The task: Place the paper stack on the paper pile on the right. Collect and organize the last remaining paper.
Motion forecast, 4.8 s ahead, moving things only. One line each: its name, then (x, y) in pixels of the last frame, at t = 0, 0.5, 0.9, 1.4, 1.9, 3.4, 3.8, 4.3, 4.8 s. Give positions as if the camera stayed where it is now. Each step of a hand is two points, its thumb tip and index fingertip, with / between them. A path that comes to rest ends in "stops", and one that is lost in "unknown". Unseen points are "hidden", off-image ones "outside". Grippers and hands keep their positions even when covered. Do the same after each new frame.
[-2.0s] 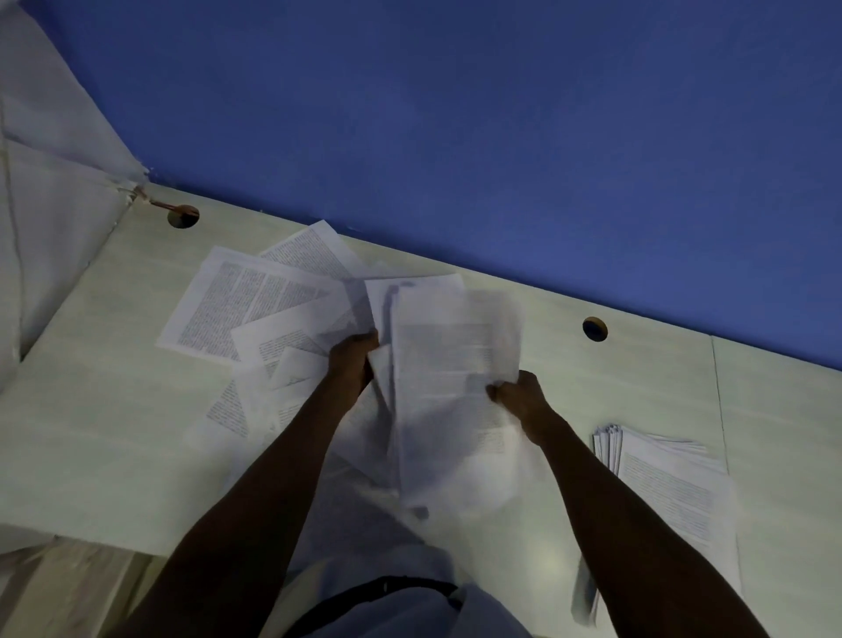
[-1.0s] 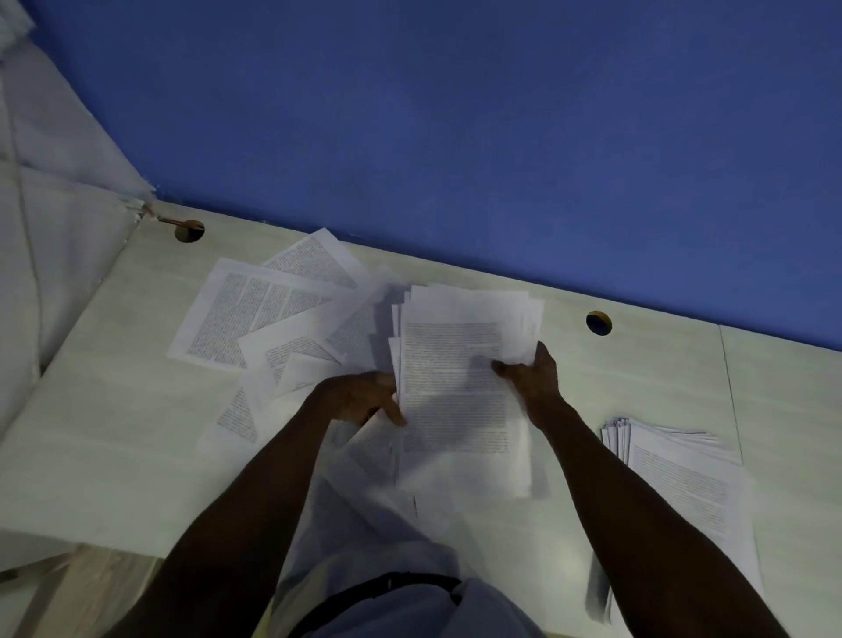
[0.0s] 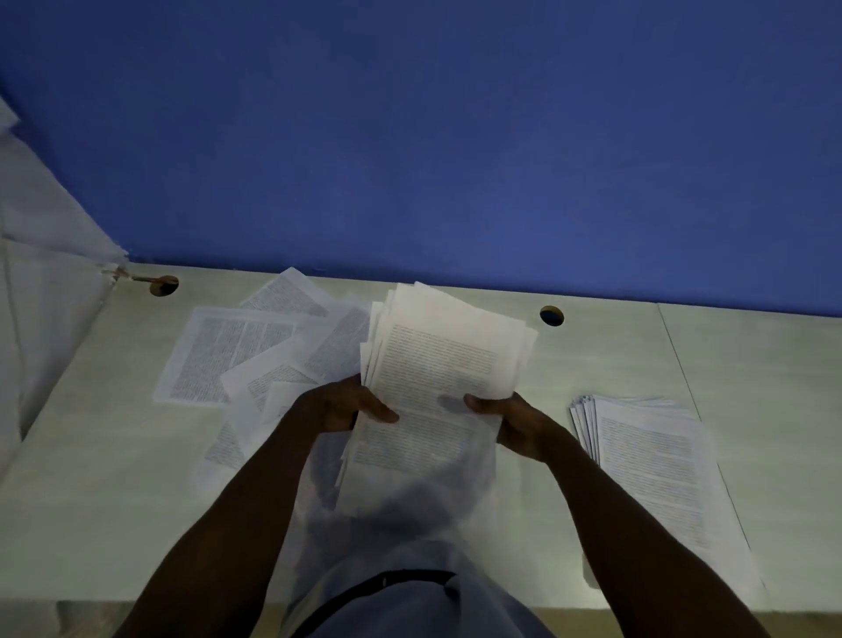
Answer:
small stack of printed paper: (432, 405) (410, 404) (400, 409) (414, 404) (441, 412) (672, 498) hidden hidden hidden
bunch of loose printed sheets: (274, 368) (274, 368) (274, 368) (274, 368) (274, 368) (274, 368) (324, 416) (336, 419) (345, 421)
left hand: (393, 422)/(410, 397) (369, 368)/(368, 370) (360, 411)/(360, 420) (308, 374)/(315, 380) (383, 412)/(390, 410) (500, 446)/(492, 449) (295, 480)/(249, 500) (298, 452)/(250, 479) (324, 448)/(273, 466)
right hand: (464, 405)/(457, 385) (456, 438)/(457, 423) (453, 431)/(458, 426) (489, 446)/(473, 433) (482, 438)/(476, 423) (590, 480)/(597, 485) (374, 461)/(425, 430) (404, 445)/(418, 446) (381, 451)/(419, 440)

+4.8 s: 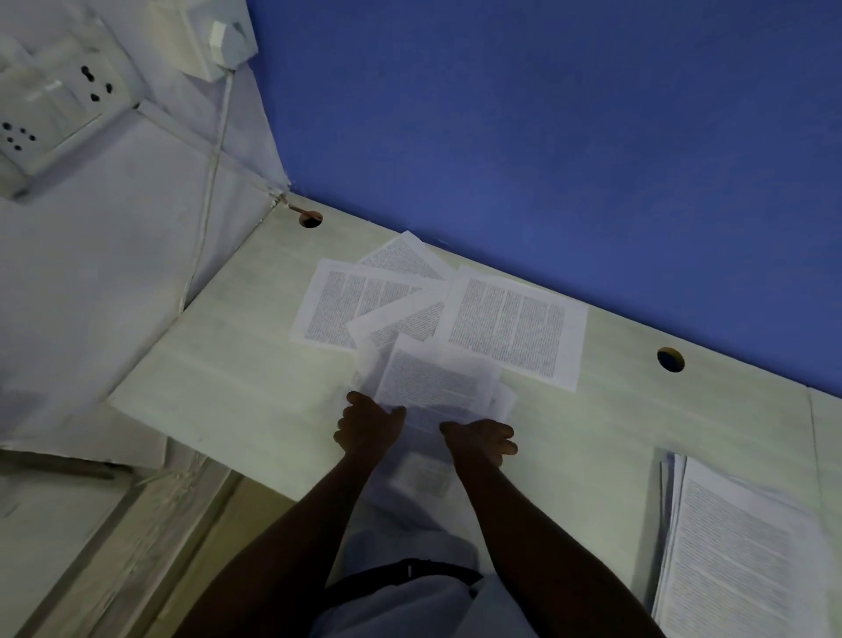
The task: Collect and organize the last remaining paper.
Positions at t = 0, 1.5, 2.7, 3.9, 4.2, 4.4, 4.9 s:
bunch of loose printed sheets: (428, 388) (417, 367) (432, 398) (448, 409) (464, 398) (471, 390) (467, 384)
left hand: (406, 405)/(358, 403) (399, 387)/(381, 373) (418, 393)/(406, 382) (402, 305)/(400, 317) (362, 313)/(363, 310) (331, 322)/(332, 321) (364, 324)/(361, 317)
right hand: (455, 427)/(491, 431) (464, 381)/(476, 361) (493, 412)/(489, 418) (485, 410)/(489, 397) (510, 419)/(515, 409) (529, 409)/(538, 411) (520, 396)/(530, 399)

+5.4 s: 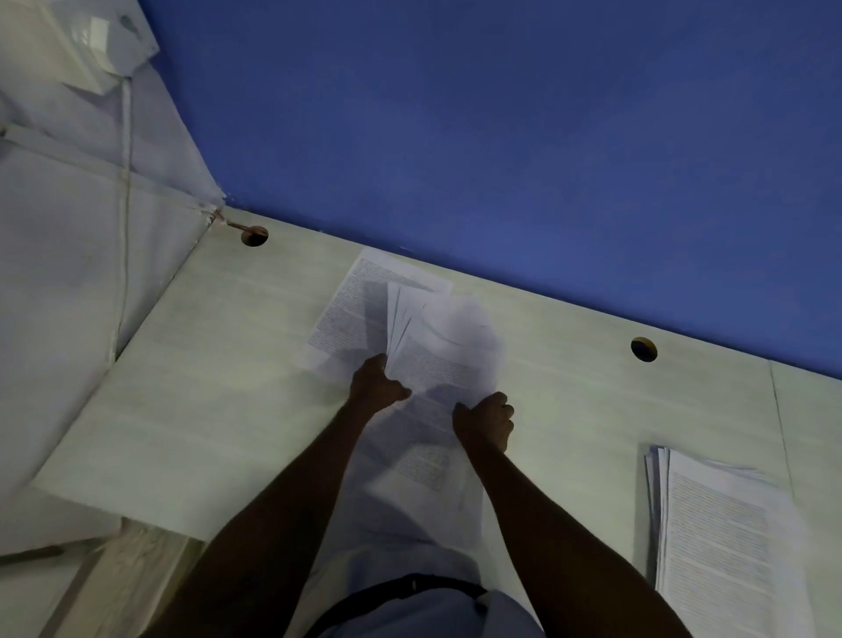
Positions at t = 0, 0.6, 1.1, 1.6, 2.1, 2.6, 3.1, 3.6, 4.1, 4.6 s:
bunch of loose printed sheets: (428, 401) (382, 332) (394, 371) (424, 411) (409, 406) (444, 432) (419, 452) (453, 409) (449, 462) (472, 428)
left hand: (413, 388)/(384, 362) (349, 318)/(338, 305) (374, 352)/(373, 334) (397, 368)/(397, 384) (393, 404)/(388, 400) (369, 406)/(372, 401) (370, 420)/(381, 407) (420, 403)/(420, 389) (424, 446)/(445, 427) (445, 395)/(445, 379)
right hand: (458, 408)/(487, 404) (415, 346)/(425, 346) (419, 348)/(424, 352) (449, 443)/(450, 425) (493, 450)/(483, 443) (499, 488)/(499, 475) (494, 474)/(484, 459) (474, 461)/(474, 435) (518, 395)/(497, 389) (506, 445)/(502, 427)

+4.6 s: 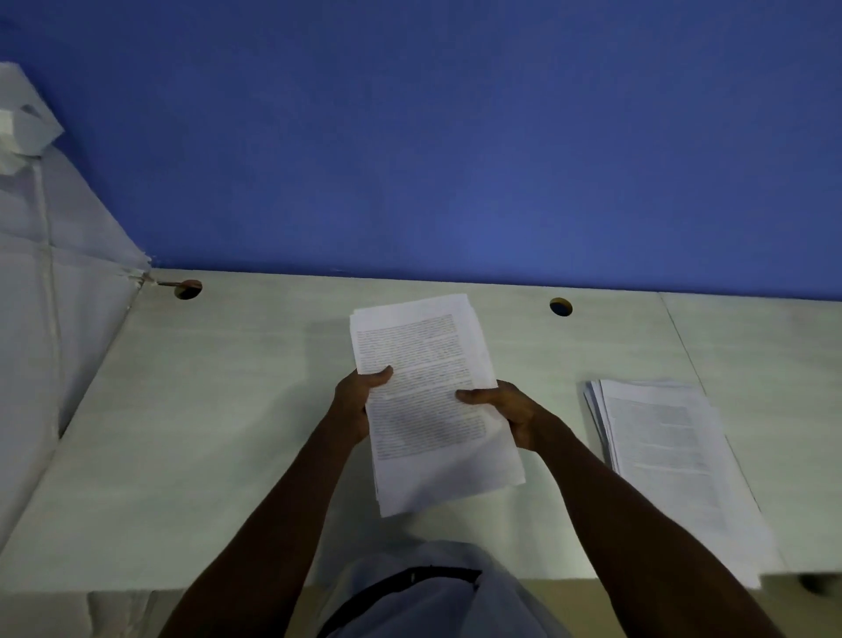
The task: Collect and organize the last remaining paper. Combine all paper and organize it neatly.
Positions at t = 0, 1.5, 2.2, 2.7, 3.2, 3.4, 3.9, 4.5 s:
bunch of loose printed sheets: (428, 399) (684, 468) hidden hidden hidden hidden hidden hidden
thick pile of printed paper: (668, 467) (631, 471) (519, 353) (452, 368) (454, 362) (451, 363) (449, 364) (452, 350)
left hand: (397, 376)/(395, 366) (690, 460)/(643, 447) (524, 360)/(503, 337) (414, 377)/(398, 332) (390, 297)/(402, 308) (394, 295)/(398, 307) (406, 306)/(393, 311) (395, 299)/(409, 318)
right hand: (457, 400)/(453, 390) (688, 478)/(729, 467) (564, 379)/(578, 361) (473, 387)/(504, 354) (544, 326)/(523, 324) (551, 322)/(529, 326) (519, 307)/(520, 315) (533, 299)/(517, 328)

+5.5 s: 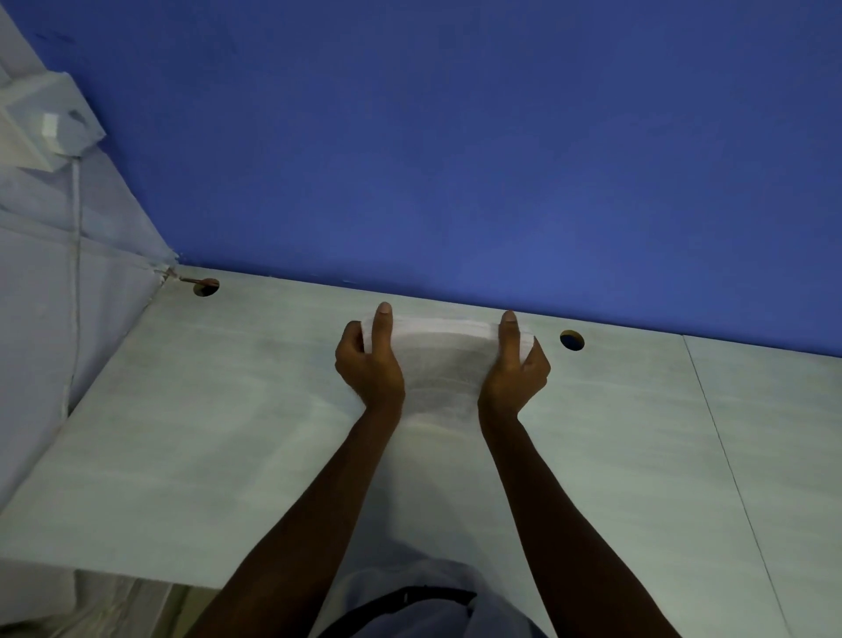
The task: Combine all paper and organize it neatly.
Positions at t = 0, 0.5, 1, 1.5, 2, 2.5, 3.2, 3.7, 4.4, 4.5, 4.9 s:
thick pile of printed paper: (445, 368) (447, 371) (440, 381) (444, 381) (446, 378) (448, 389) (459, 395) (467, 359) (467, 413) (465, 409) (451, 432)
left hand: (385, 307)/(389, 322) (429, 355)/(380, 327) (406, 394)/(390, 354) (391, 409)/(393, 360) (392, 398)/(389, 351) (399, 396)/(390, 357) (411, 395)/(394, 355) (403, 354)/(396, 334) (388, 418)/(383, 393) (391, 417)/(392, 386) (392, 415)/(382, 394)
right hand: (511, 316)/(501, 330) (519, 343)/(508, 344) (462, 405)/(481, 364) (478, 420)/(490, 367) (486, 411)/(493, 362) (493, 392)/(502, 365) (469, 359)/(457, 333) (516, 386)/(528, 341) (522, 432)/(526, 406) (515, 434)/(520, 402) (508, 438)/(517, 416)

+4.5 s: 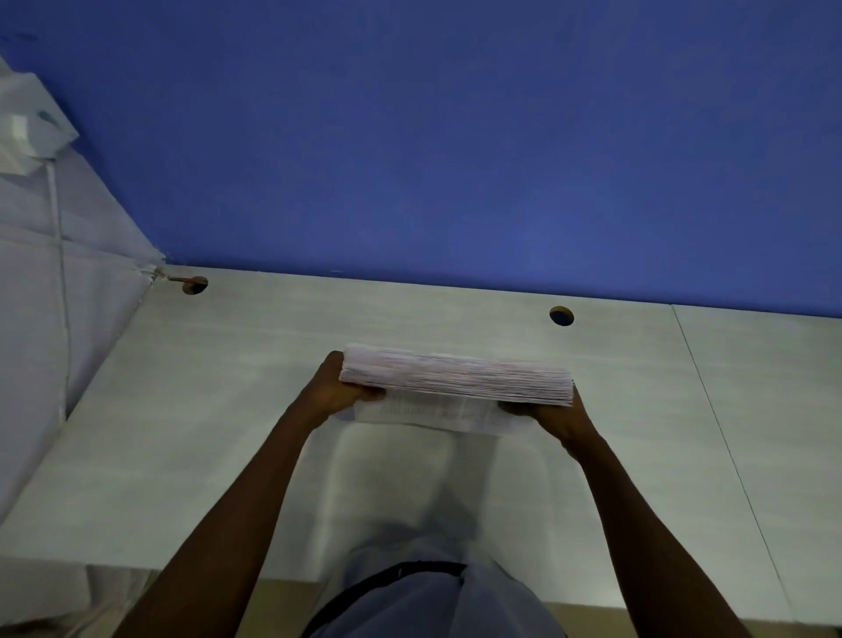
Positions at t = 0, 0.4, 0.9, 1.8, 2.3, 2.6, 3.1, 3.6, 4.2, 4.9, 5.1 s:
thick pile of printed paper: (454, 387) (443, 411) (423, 462) (445, 358) (441, 381) (443, 375) (440, 370) (443, 377) (436, 372) (443, 352) (448, 345)
left hand: (382, 399)/(382, 369) (384, 397)/(373, 378) (389, 416)/(378, 422) (382, 377)/(369, 352) (387, 390)/(377, 372) (382, 380)/(371, 354) (379, 394)/(378, 354) (384, 386)/(376, 363) (414, 388)/(396, 386) (413, 360)/(396, 324) (414, 352)/(397, 323)
right hand: (505, 408)/(508, 377) (498, 412)/(507, 391) (480, 461)/(484, 440) (495, 387)/(513, 352) (490, 401)/(500, 381) (492, 393)/(501, 367) (480, 394)/(497, 364) (502, 392)/(505, 370) (453, 359)/(456, 340) (469, 366)/(490, 332) (471, 353)/(494, 325)

